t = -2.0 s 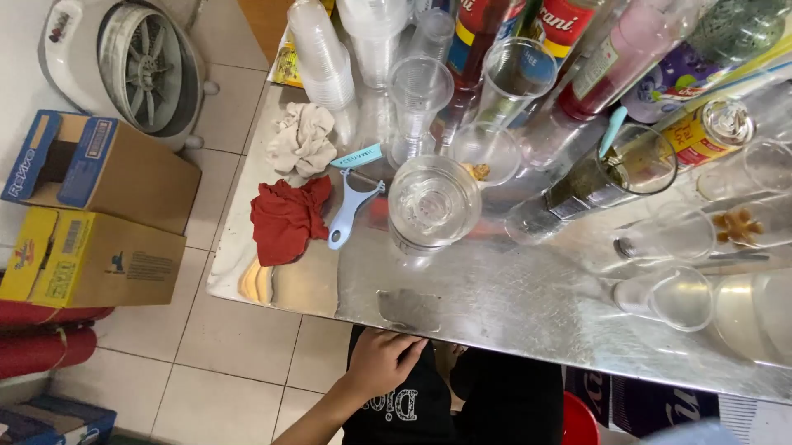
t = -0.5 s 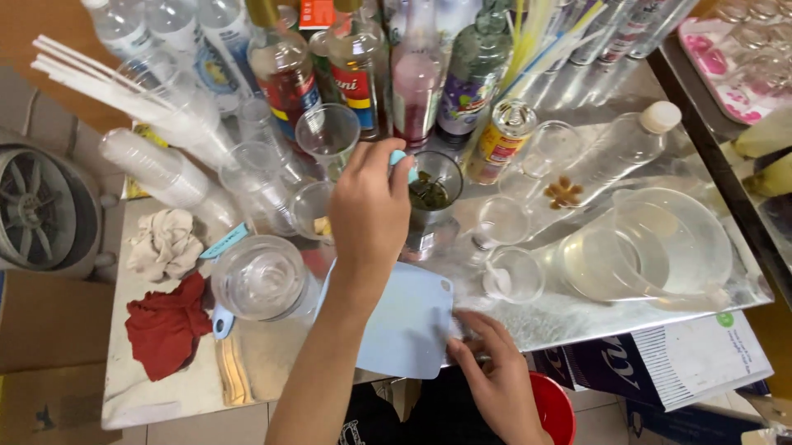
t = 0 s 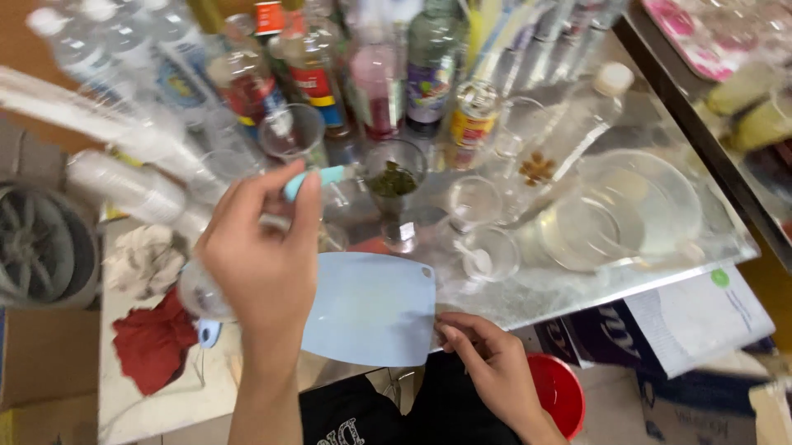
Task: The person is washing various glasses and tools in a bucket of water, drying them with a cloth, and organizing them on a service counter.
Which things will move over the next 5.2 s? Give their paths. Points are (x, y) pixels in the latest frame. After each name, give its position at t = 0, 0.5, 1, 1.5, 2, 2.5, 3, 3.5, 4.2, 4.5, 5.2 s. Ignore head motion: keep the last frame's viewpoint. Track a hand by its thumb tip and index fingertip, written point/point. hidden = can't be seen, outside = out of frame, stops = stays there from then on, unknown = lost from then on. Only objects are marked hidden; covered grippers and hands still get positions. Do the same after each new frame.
small knife with teal handle: (324, 177) (592, 389) (654, 414) hidden hidden hidden hidden hidden hidden hidden hidden
left hand: (310, 178)/(303, 172) outside/(599, 442) (615, 410)/(622, 398) (516, 361)/(520, 363) (521, 353)/(521, 360) (529, 354)/(526, 363) (528, 353)/(527, 361) (526, 353)/(527, 361) (516, 352)/(516, 357) (521, 354)/(521, 357) (503, 346)/(493, 342)
right hand: (448, 332)/(438, 319) (650, 438)/(598, 413) (661, 427)/(649, 425) (544, 416)/(540, 417) (533, 401)/(524, 401) (548, 404)/(536, 403) (544, 402)/(533, 396) (560, 408)/(554, 412) (571, 414)/(565, 414) (562, 408)/(558, 409) (530, 426)/(528, 431)

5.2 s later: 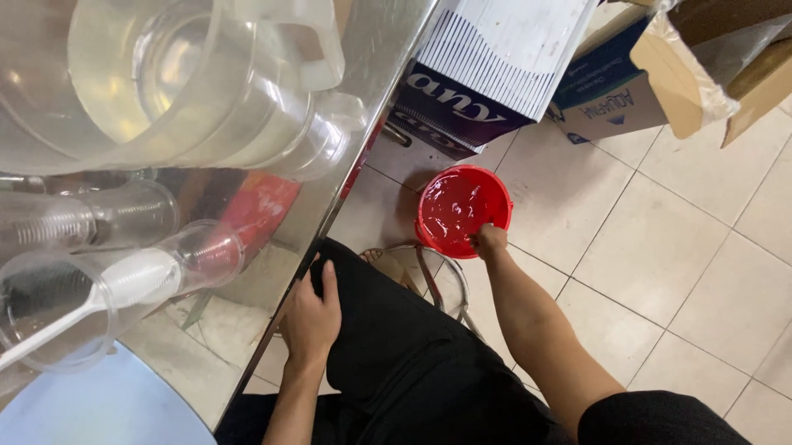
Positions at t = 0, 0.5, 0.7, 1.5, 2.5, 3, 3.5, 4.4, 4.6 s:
light blue cutting board: (99, 405) (99, 405) (99, 405) (99, 405) (99, 405) (99, 405) (127, 419) (145, 403) (127, 404)
small knife with teal handle: hidden (484, 216) (477, 207) (526, 140) (47, 386) outside stops
left hand: (336, 270)/(331, 267) (307, 289)/(302, 272) (312, 299)/(306, 279) outside outside outside outside outside outside
right hand: (471, 239)/(472, 244) (471, 215)/(468, 228) (476, 209)/(473, 218) (551, 174)/(518, 182) (85, 397)/(80, 360) outside (96, 444)/(119, 390) (98, 415)/(110, 389) outside/(75, 362)

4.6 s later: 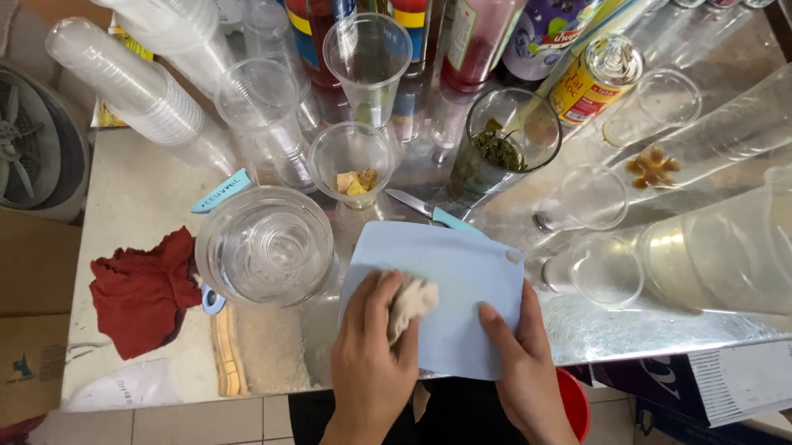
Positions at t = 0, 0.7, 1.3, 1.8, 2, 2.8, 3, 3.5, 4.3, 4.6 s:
light blue cutting board: (436, 299) (444, 306) (438, 309) (432, 316) (431, 319) (427, 323) (427, 324) (429, 325) (431, 318) (430, 317)
beige cloth: (412, 303) (395, 280) (431, 271) (441, 332) (431, 254) (457, 292) (469, 336) (484, 288) (425, 259) (502, 289)
left hand: (413, 315)/(394, 277) (402, 298)/(413, 269) (428, 306)/(447, 258) (433, 360)/(458, 321) (448, 303)/(462, 252) (453, 322)/(468, 279) (442, 369)/(483, 331) (476, 332)/(493, 293) (420, 300)/(439, 255) (483, 330)/(513, 292)
right hand: (489, 306)/(502, 270) (508, 305)/(509, 269) (509, 310)/(502, 275) (508, 320)/(508, 280) (508, 324)/(506, 281) (507, 323)/(502, 285) (510, 324)/(504, 288) (509, 327)/(500, 286) (508, 324)/(506, 282) (515, 319)/(505, 282)

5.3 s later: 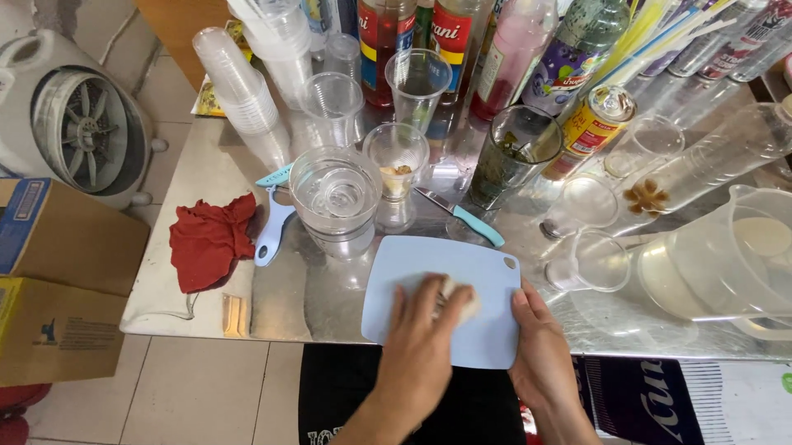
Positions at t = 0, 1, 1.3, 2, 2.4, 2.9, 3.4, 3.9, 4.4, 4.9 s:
light blue cutting board: (442, 302) (441, 304) (440, 307) (456, 330) (479, 296) (488, 296) (456, 303) (455, 305) (450, 318) (453, 314)
beige cloth: (454, 300) (427, 274) (496, 275) (354, 314) (388, 236) (416, 233) (510, 269) (464, 260) (443, 262) (405, 279)
left hand: (431, 332)/(468, 293) (418, 299)/(439, 270) (478, 304)/(502, 273) (350, 345)/(339, 280) (425, 244)/(375, 201) (428, 244)/(420, 214) (519, 294)/(513, 257) (455, 289)/(467, 252) (433, 291)/(450, 250) (405, 307)/(416, 269)
right hand: (517, 293)/(509, 273) (515, 296)/(512, 272) (517, 299)/(515, 272) (532, 330)/(506, 311) (593, 326)/(510, 362) (552, 311)/(554, 280) (529, 295)/(511, 281) (527, 294)/(505, 296) stops

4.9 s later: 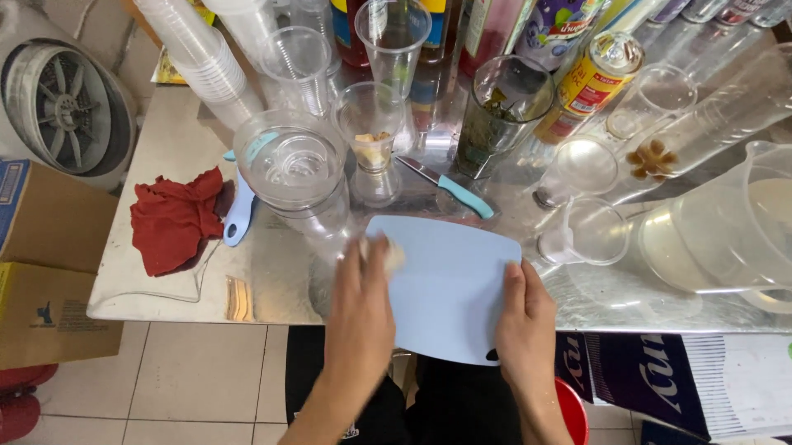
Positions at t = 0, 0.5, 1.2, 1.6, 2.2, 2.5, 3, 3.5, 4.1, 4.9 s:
beige cloth: (384, 255) (426, 293) (406, 263) (471, 288) (457, 306) (438, 231) (419, 231) (399, 229) (412, 231) (489, 262)
left hand: (385, 284)/(395, 243) (413, 322)/(437, 279) (396, 292)/(415, 249) (453, 311)/(478, 273) (453, 325)/(468, 288) (437, 267)/(446, 225) (415, 268)/(430, 219) (391, 271)/(410, 218) (402, 271)/(420, 220) (480, 287)/(490, 248)
right hand: (516, 266)/(490, 274) (520, 264)/(509, 246) (518, 268)/(513, 254) (518, 265)/(500, 255) (515, 268)/(509, 252) (511, 266)/(512, 250) stops

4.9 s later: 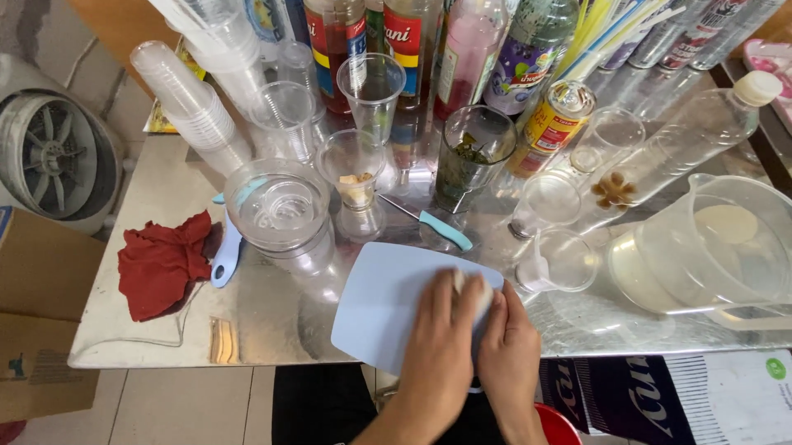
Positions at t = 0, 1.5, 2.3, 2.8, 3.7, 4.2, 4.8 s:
light blue cutting board: (415, 314) (423, 330) (409, 288) stops
beige cloth: (471, 292) (229, 359) (216, 327) (208, 315) (376, 368) (555, 434) (599, 438)
small clear measuring cup: (286, 210) (286, 210) (286, 210) (286, 197) (485, 308) outside outside
left hand: (465, 316)/(472, 279) (201, 367)/(194, 322) (212, 329)/(200, 293) (202, 315)/(192, 279) (358, 349)/(349, 309) (558, 420)/(537, 366) (607, 420)/(582, 369)
right hand: (499, 300)/(500, 280) (481, 398)/(458, 377) (343, 243)/(334, 226) (292, 204)/(287, 191) (502, 308)/(522, 330) outside outside

